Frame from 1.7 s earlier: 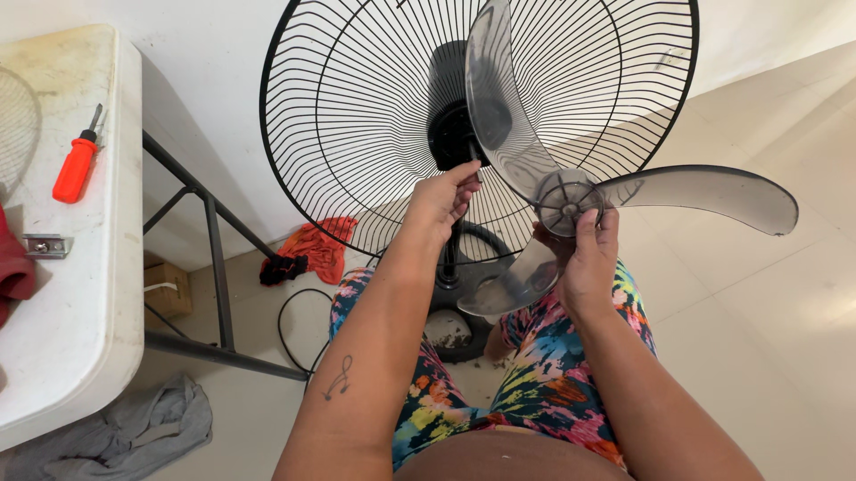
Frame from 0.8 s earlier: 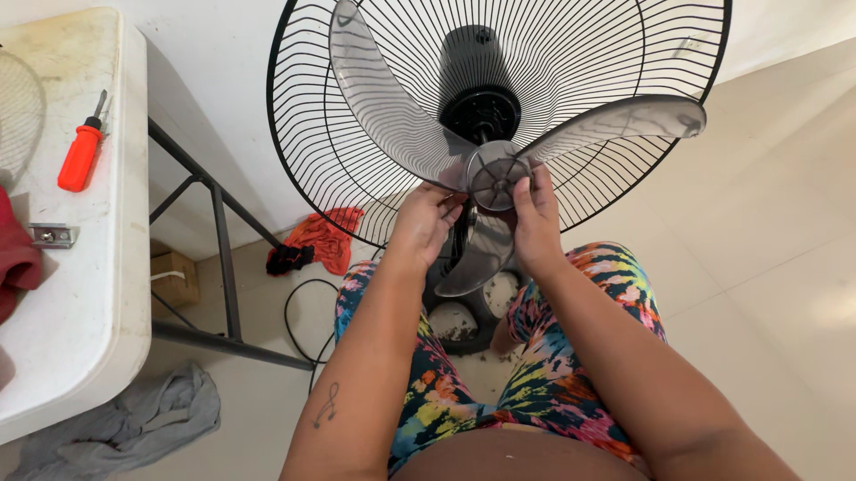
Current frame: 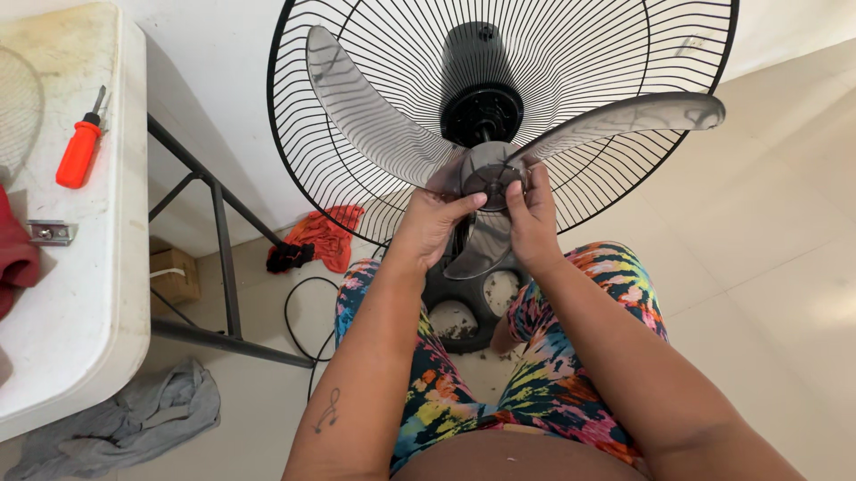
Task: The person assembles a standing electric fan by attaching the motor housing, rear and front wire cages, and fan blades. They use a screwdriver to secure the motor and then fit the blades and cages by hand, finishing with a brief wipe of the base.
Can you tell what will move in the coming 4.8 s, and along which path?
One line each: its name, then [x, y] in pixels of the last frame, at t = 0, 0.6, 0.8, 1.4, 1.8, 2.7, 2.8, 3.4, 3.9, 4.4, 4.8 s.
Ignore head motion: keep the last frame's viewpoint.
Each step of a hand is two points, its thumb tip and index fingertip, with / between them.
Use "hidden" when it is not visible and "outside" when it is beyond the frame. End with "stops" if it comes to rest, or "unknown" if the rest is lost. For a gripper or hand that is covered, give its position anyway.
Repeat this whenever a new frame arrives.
translucent three-blade fan propeller: [494, 175] [496, 171] [494, 166] [487, 161] [491, 162] [489, 148] stops
black blade lock cap: hidden hidden hidden hidden outside outside outside outside [175, 164] [502, 184] [499, 172]
left hand: [484, 201]/[477, 156] [487, 195]/[481, 153] [487, 190]/[477, 147] [478, 178]/[465, 137] [480, 185]/[464, 147] outside outside outside outside [462, 198]/[449, 192] [496, 197]/[481, 181]
right hand: [512, 182]/[513, 156] [517, 176]/[514, 154] [517, 172]/[512, 153] [506, 171]/[500, 163] [500, 200]/[523, 174] [67, 189]/[33, 171] [52, 184]/[17, 170] [64, 157]/[61, 164] [264, 179]/[254, 166] [528, 199]/[529, 187] [517, 192]/[523, 177]

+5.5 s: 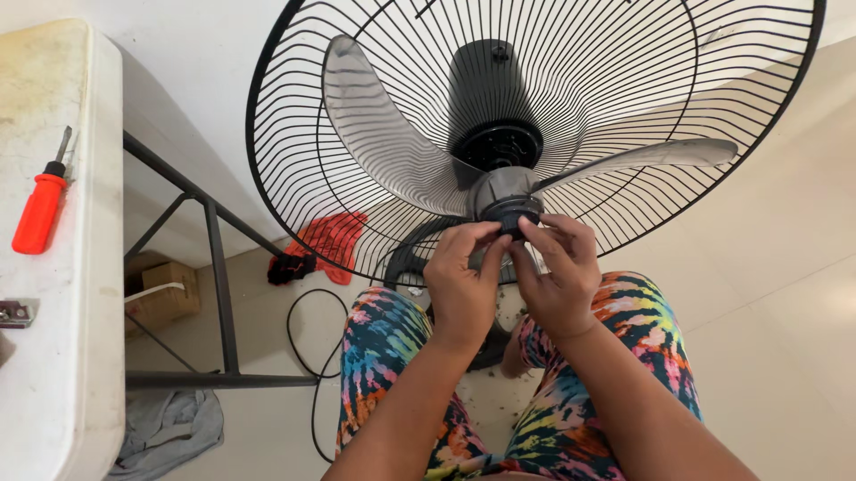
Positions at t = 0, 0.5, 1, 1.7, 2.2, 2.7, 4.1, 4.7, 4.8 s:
translucent three-blade fan propeller: [504, 194] [504, 194] [504, 194] [504, 194] [504, 194] [506, 190] [500, 174] [492, 175] [491, 174]
black blade lock cap: [512, 218] [511, 218] [507, 219] [512, 220] [515, 217] [513, 216] [510, 203] [498, 199] [496, 198]
left hand: [504, 238]/[495, 224] [494, 237]/[488, 223] [486, 244]/[485, 217] [496, 269]/[494, 237] [510, 252]/[505, 210] [500, 260]/[501, 230] [510, 212]/[501, 192] [498, 218]/[502, 197] [497, 220]/[501, 197]
right hand: [517, 242]/[526, 221] [506, 238]/[532, 222] [510, 251]/[521, 216] [524, 253]/[548, 220] [522, 250]/[535, 215] [519, 250]/[535, 208] [517, 232]/[567, 183] [508, 185]/[518, 133] [519, 170]/[516, 125]

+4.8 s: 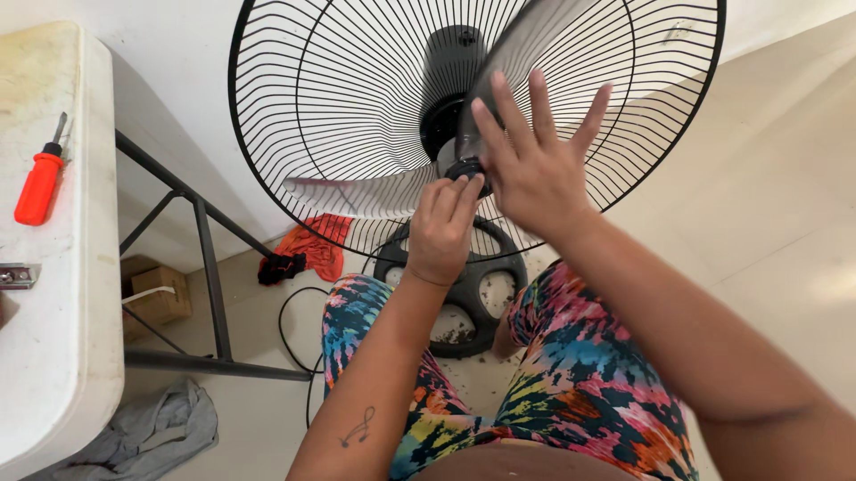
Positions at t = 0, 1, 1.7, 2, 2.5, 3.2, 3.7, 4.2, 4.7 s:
translucent three-blade fan propeller: [463, 155] [459, 151] [460, 156] [454, 159] [461, 157] [462, 156] [462, 154] [478, 155] [492, 195]
black blade lock cap: [467, 174] [461, 171] [465, 174] [460, 174] [470, 176] [470, 176] [466, 175] [486, 174] [479, 213]
left hand: [474, 200]/[475, 177] [473, 188]/[469, 169] [464, 203]/[477, 175] [465, 207]/[481, 179] [471, 204]/[485, 179] [475, 203]/[485, 182] [471, 205]/[485, 181] [477, 206]/[488, 176] [316, 114]/[271, 74]
right hand: [491, 152]/[484, 108] [506, 157]/[526, 156] [495, 168]/[514, 147] [457, 136]/[464, 120] [473, 144]/[503, 134] [489, 147]/[518, 151] [499, 150]/[518, 152] [512, 151]/[523, 141] [412, 49]/[420, 21]

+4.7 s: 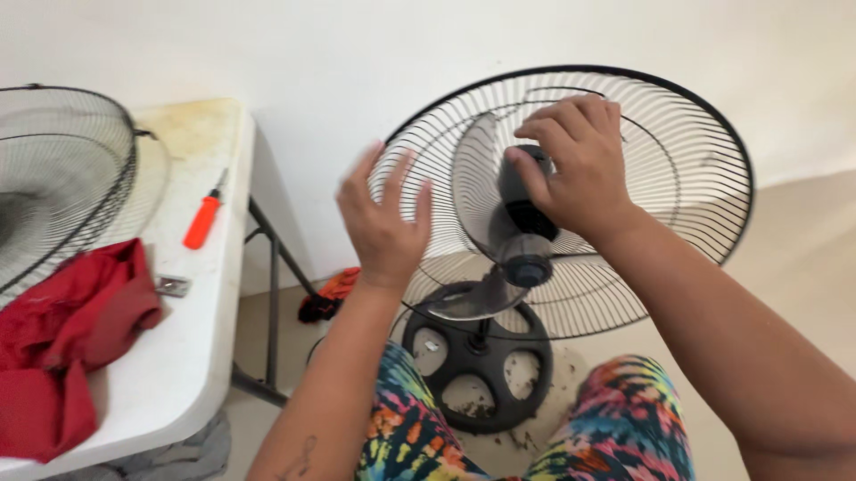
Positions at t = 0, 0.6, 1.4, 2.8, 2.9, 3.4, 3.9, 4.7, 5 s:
black front wire fan cage: [20, 207] [20, 207] outside [237, 25] [312, 57] [449, 154] [481, 184] [510, 156] [511, 145]
left hand: [423, 183]/[404, 153] [8, 248]/outside [45, 261]/outside [400, 81]/[343, 30] [617, 106]/[613, 57] [844, 209]/outside [826, 223]/[797, 227] [432, 275]/[386, 255] [612, 306]/[614, 290]
right hand: [506, 152]/[518, 136] [154, 262]/[111, 229] [40, 209]/[82, 194] outside/[674, 6] [758, 30]/[724, 74] [797, 196]/[774, 218] [769, 238]/[748, 259] [793, 248]/[761, 270] [790, 248]/[758, 269]

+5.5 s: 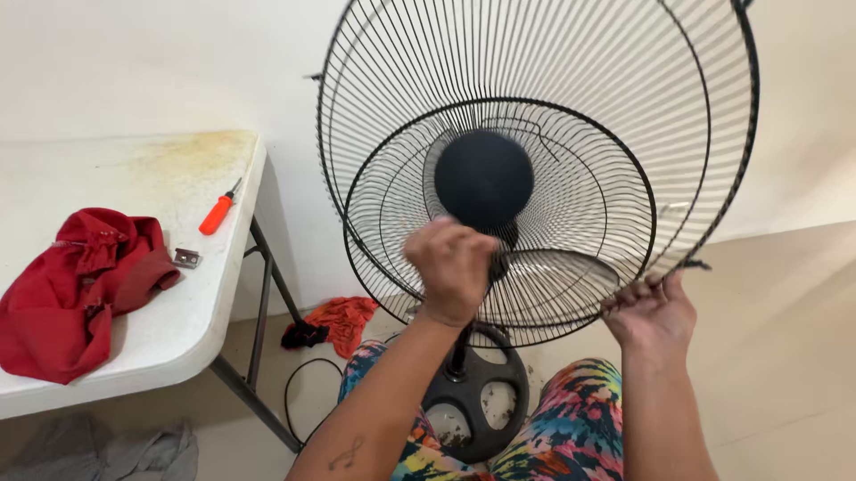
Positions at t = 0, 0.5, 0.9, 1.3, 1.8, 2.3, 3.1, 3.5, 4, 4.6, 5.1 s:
black front wire fan cage: [483, 178] [488, 245] [506, 277] [581, 241] [540, 308] [484, 312] [491, 296] [486, 299] stops
left hand: [482, 240]/[474, 241] [318, 211]/[344, 215] [334, 220]/[351, 225] [422, 95]/[391, 141] [655, 97]/[582, 121] [589, 130]/[536, 135] [331, 220]/[349, 224] [333, 217]/[350, 224] [335, 220]/[347, 225] stops
right hand: [679, 276]/[657, 287] [652, 314]/[635, 324] [665, 337]/[623, 326] [615, 318]/[591, 301] [768, 332]/[779, 338] [690, 208]/[673, 244] [698, 234]/[682, 260] [691, 247]/[673, 271] [677, 250]/[662, 274] [678, 256]/[659, 269] [672, 252]/[668, 262]

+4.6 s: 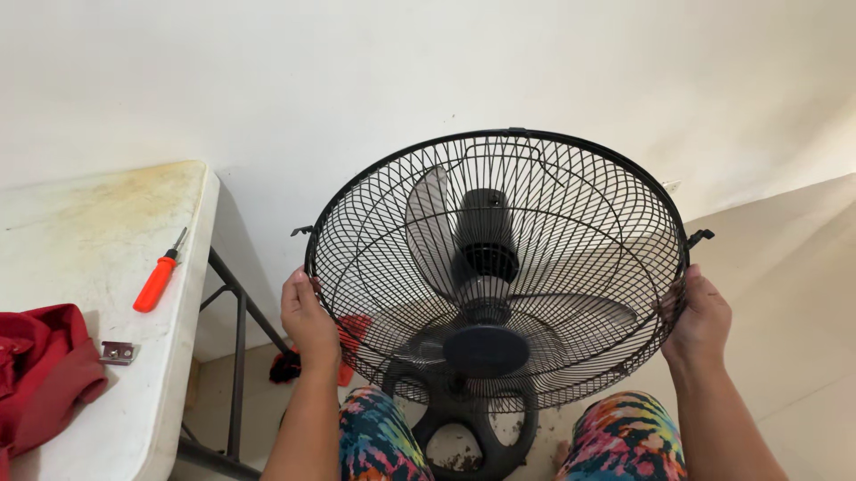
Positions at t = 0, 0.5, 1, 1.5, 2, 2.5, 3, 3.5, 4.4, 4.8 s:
black front wire fan cage: [486, 347] [484, 342] [494, 342] [495, 338] [495, 339] [495, 336] [495, 339] [490, 340] [492, 341] [490, 317]
left hand: [299, 276]/[309, 270] [298, 278]/[309, 265] [315, 259]/[319, 247] [321, 249]/[314, 238] [310, 255]/[294, 232] [308, 249]/[310, 236] [306, 248]/[315, 257] [298, 239]/[307, 258] [295, 247]/[308, 250] [319, 310]/[324, 310]
right hand: [699, 267]/[678, 283] [693, 266]/[689, 276] [700, 236]/[694, 236] [698, 231]/[718, 219] [700, 230]/[713, 219] [702, 226]/[715, 216] [704, 230]/[714, 218] [733, 249]/[710, 225] [690, 275]/[703, 242] [665, 334]/[633, 339]

